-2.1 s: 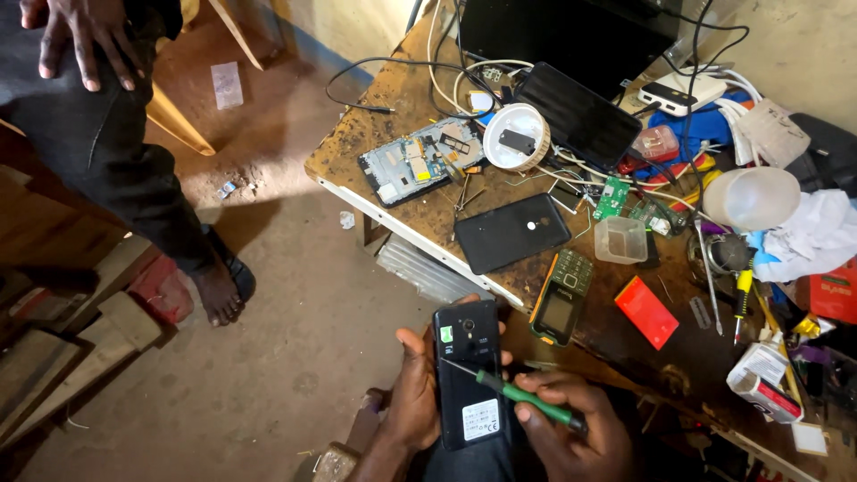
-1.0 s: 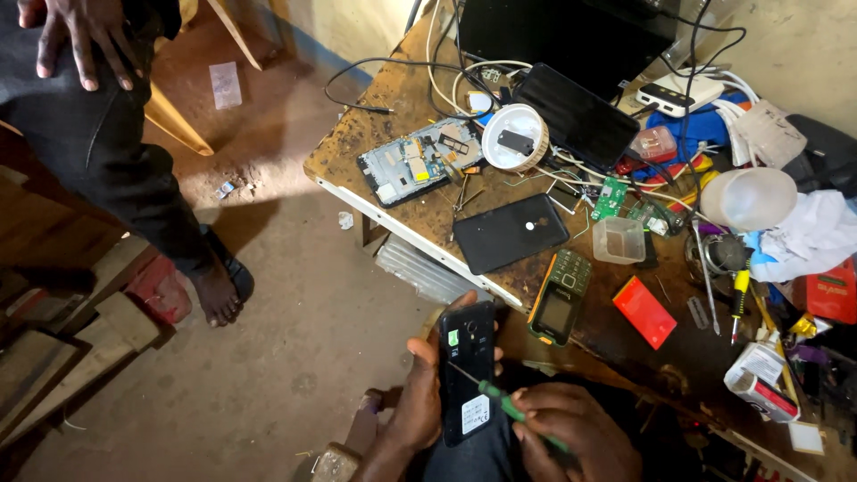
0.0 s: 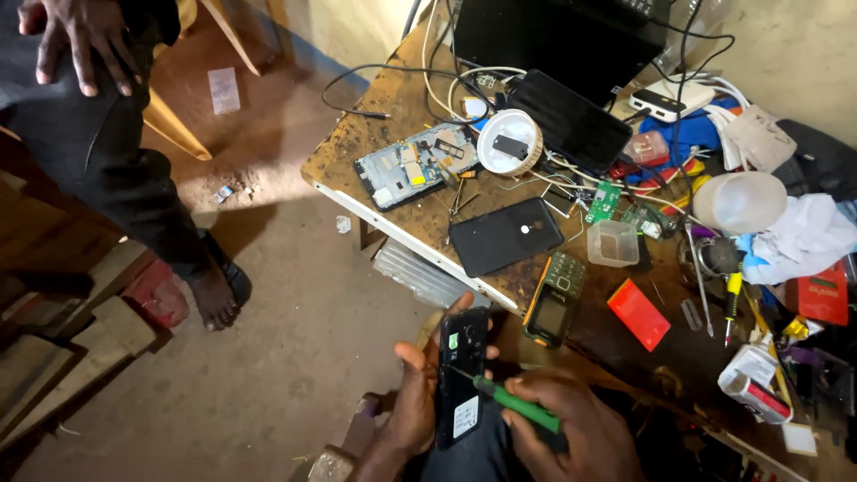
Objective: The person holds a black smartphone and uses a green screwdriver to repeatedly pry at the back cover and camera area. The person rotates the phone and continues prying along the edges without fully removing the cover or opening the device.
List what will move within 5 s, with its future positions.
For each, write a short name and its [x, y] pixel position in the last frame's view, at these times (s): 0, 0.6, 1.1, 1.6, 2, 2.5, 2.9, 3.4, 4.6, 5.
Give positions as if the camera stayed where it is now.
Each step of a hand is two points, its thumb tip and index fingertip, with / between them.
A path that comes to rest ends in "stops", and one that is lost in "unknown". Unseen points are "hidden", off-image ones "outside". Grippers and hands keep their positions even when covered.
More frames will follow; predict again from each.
black smartphone with white label: [462, 378] [461, 378] [464, 383] [465, 383] [463, 380] [449, 367] [447, 353] [454, 355] [459, 349] [460, 351]
green-handled screwdriver: [505, 398] [506, 393] [506, 394] [505, 392] [504, 388] [540, 272] [528, 253] [550, 335] [536, 397] [538, 398]
left hand: [398, 348]/[466, 298] [398, 343]/[464, 297] [404, 350]/[468, 303] [408, 351]/[470, 304] [412, 351]/[466, 303] [407, 317]/[466, 315] [411, 315]/[461, 312] [404, 320]/[478, 309] [467, 357]/[474, 309] [467, 359]/[475, 310]
right hand: [509, 412]/[520, 387] [509, 400]/[517, 381] [501, 400]/[514, 379] [497, 406]/[515, 381] [497, 402]/[517, 380] [541, 279]/[554, 267] [535, 262]/[544, 253] [559, 342]/[576, 330] [546, 413]/[568, 396] [545, 414]/[568, 398]

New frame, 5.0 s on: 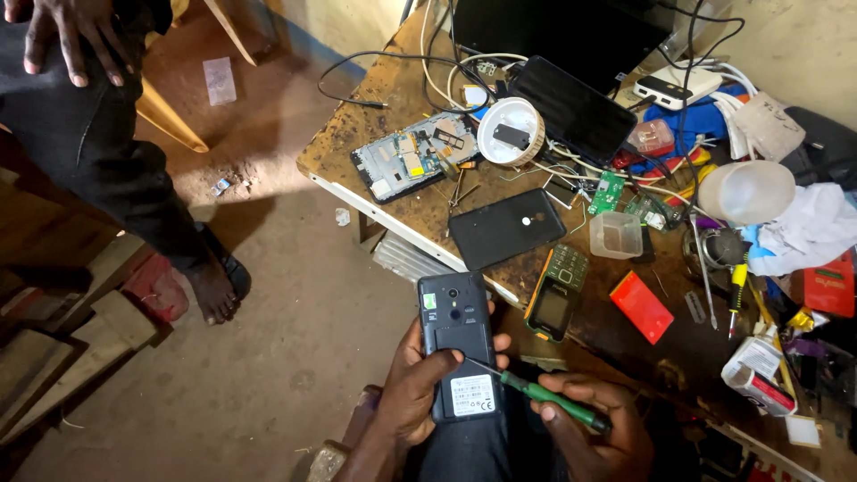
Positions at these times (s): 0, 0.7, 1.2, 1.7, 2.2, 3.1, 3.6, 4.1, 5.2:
black smartphone with white label: [459, 347] [458, 345] [456, 343] [457, 343] [458, 344] [450, 338] [444, 336] [441, 334] [435, 334]
green-handled screwdriver: [538, 394] [528, 405] [548, 406] [560, 412] [562, 410] [526, 404] [523, 393] [527, 389] [523, 382]
left hand: [467, 356]/[474, 305] [464, 360]/[470, 304] [453, 351]/[469, 302] [455, 351]/[477, 304] [456, 352]/[473, 303] [448, 339]/[470, 308] [439, 334]/[461, 305] [439, 332]/[462, 305] [442, 326]/[457, 303]
right hand: [546, 410]/[569, 394] [532, 420]/[551, 408] [569, 421]/[588, 415] [589, 421]/[598, 429] [588, 420]/[597, 427] [524, 418]/[535, 407] [518, 406]/[528, 390] [518, 400]/[534, 379] [515, 389]/[536, 372]

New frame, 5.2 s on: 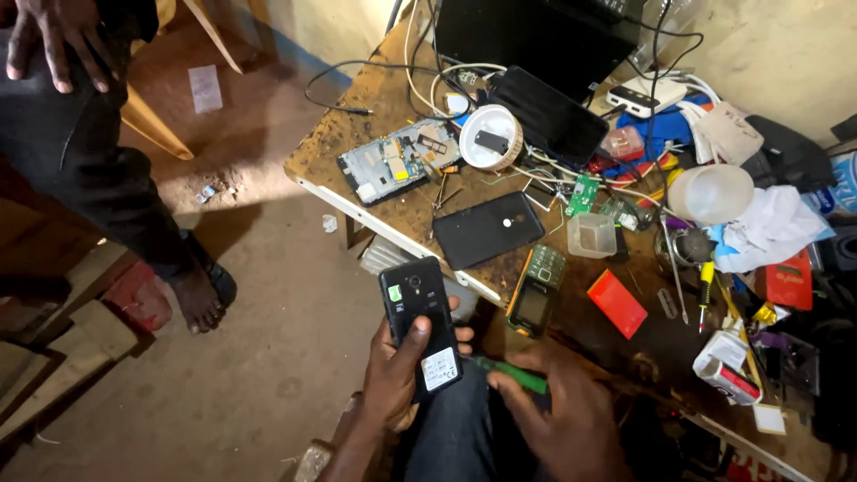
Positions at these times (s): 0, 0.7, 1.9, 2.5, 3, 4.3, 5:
black smartphone with white label: [422, 328] [418, 324] [427, 322] [428, 323] [433, 327] [451, 363] [453, 364]
green-handled screwdriver: [506, 371] [506, 365] [513, 250] [523, 413] [540, 412] [542, 410] [557, 402]
left hand: [428, 319]/[443, 298] [419, 314]/[440, 297] [370, 311]/[446, 287] [361, 312]/[450, 290] [361, 314]/[457, 294] [377, 326]/[479, 311] [373, 327]/[481, 308]
right hand: [498, 378]/[518, 361] [497, 372]/[516, 360] [523, 261]/[530, 254] [549, 432]/[564, 418] [571, 434]/[589, 422] [572, 451]/[592, 428] [597, 448]/[614, 427]

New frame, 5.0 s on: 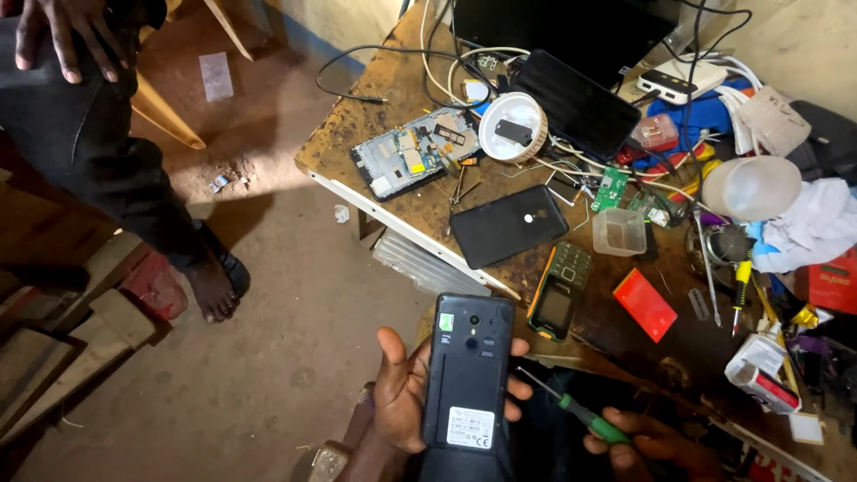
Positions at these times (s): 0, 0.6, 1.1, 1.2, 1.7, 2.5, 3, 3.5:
right hand: [621, 462]/[640, 440] [620, 458]/[640, 443] [619, 461]/[635, 448] [618, 461]/[627, 449] [618, 468]/[638, 449] [620, 475]/[633, 451] [621, 477]/[638, 452] outside/[636, 453]

